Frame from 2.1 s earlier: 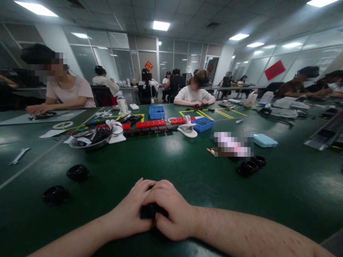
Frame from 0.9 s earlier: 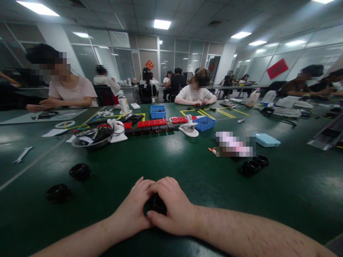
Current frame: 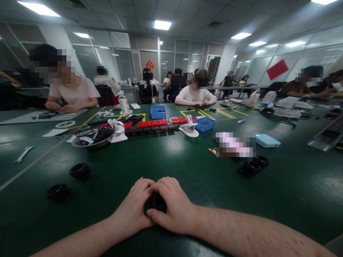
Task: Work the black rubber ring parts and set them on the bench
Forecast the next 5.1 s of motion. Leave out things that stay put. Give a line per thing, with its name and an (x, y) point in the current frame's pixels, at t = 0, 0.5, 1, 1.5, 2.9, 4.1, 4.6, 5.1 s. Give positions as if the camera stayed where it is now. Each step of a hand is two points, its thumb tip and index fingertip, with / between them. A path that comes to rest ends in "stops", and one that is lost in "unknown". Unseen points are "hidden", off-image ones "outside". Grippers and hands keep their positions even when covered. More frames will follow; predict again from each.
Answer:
left hand: (155, 214)/(163, 194) (154, 216)/(163, 187) (160, 215)/(162, 193) (159, 216)/(161, 195) (161, 215)/(162, 194) (155, 215)/(163, 198) (160, 222)/(163, 190) (155, 214)/(164, 193)
right hand: (150, 214)/(150, 195) (157, 216)/(146, 196) (152, 207)/(148, 193) (158, 210)/(147, 197) (154, 206)/(155, 191) (162, 213)/(150, 201) (151, 212)/(153, 188) (163, 214)/(150, 201)

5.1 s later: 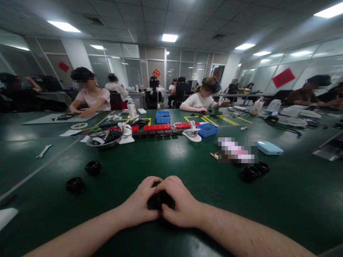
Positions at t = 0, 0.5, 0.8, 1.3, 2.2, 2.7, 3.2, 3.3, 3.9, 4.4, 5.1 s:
left hand: (159, 209)/(167, 190) (164, 217)/(166, 188) (160, 208)/(165, 195) (165, 214)/(167, 188) (162, 210)/(165, 191) (160, 210)/(166, 192) (163, 208)/(166, 190) (163, 208)/(167, 191) (161, 211)/(168, 188) (161, 206)/(164, 192) (166, 216)/(166, 188)
right hand: (167, 207)/(156, 195) (155, 206)/(158, 183) (163, 205)/(157, 192) (154, 209)/(155, 186) (155, 211)/(155, 187) (168, 212)/(153, 194) (158, 206)/(154, 188) (159, 205)/(154, 189) (159, 210)/(154, 186) (163, 206)/(155, 193) (155, 208)/(158, 186)

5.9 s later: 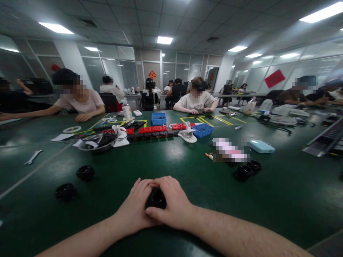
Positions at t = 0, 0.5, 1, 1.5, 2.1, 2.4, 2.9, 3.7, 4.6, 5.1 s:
black ring nut: (158, 198) (158, 202) (157, 198) (157, 202) (164, 182) (173, 170) (175, 175) (175, 175) (175, 175) (168, 176)
black threaded ring fitting: (150, 204) (148, 205) (150, 204) (148, 205) (154, 201) (152, 195) (153, 192) hidden (247, 180) (254, 189)
left hand: (159, 218)/(160, 187) (156, 210)/(160, 196) (159, 217)/(161, 187) (155, 212)/(161, 195) (158, 209)/(160, 195) (157, 204)/(156, 190) (155, 214)/(149, 175) stops
right hand: (148, 211)/(151, 187) (159, 210)/(148, 198) (150, 209)/(151, 187) (158, 212)/(147, 197) (160, 188)/(156, 175) (171, 172)/(172, 167) (170, 179)/(168, 167) (237, 216)/(230, 203) (233, 178)/(242, 170) (162, 180)/(164, 170)

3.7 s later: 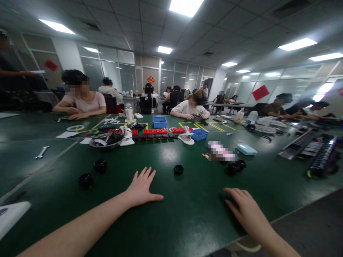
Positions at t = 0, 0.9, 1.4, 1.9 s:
black ring nut: (178, 169) (178, 169) (172, 171) (213, 198)
black threaded ring fitting: hidden (235, 172) (239, 178) (239, 178)
right hand: (227, 199)/(223, 191) (225, 170)/(231, 165) (168, 173)/(169, 166) (215, 202)/(207, 190)

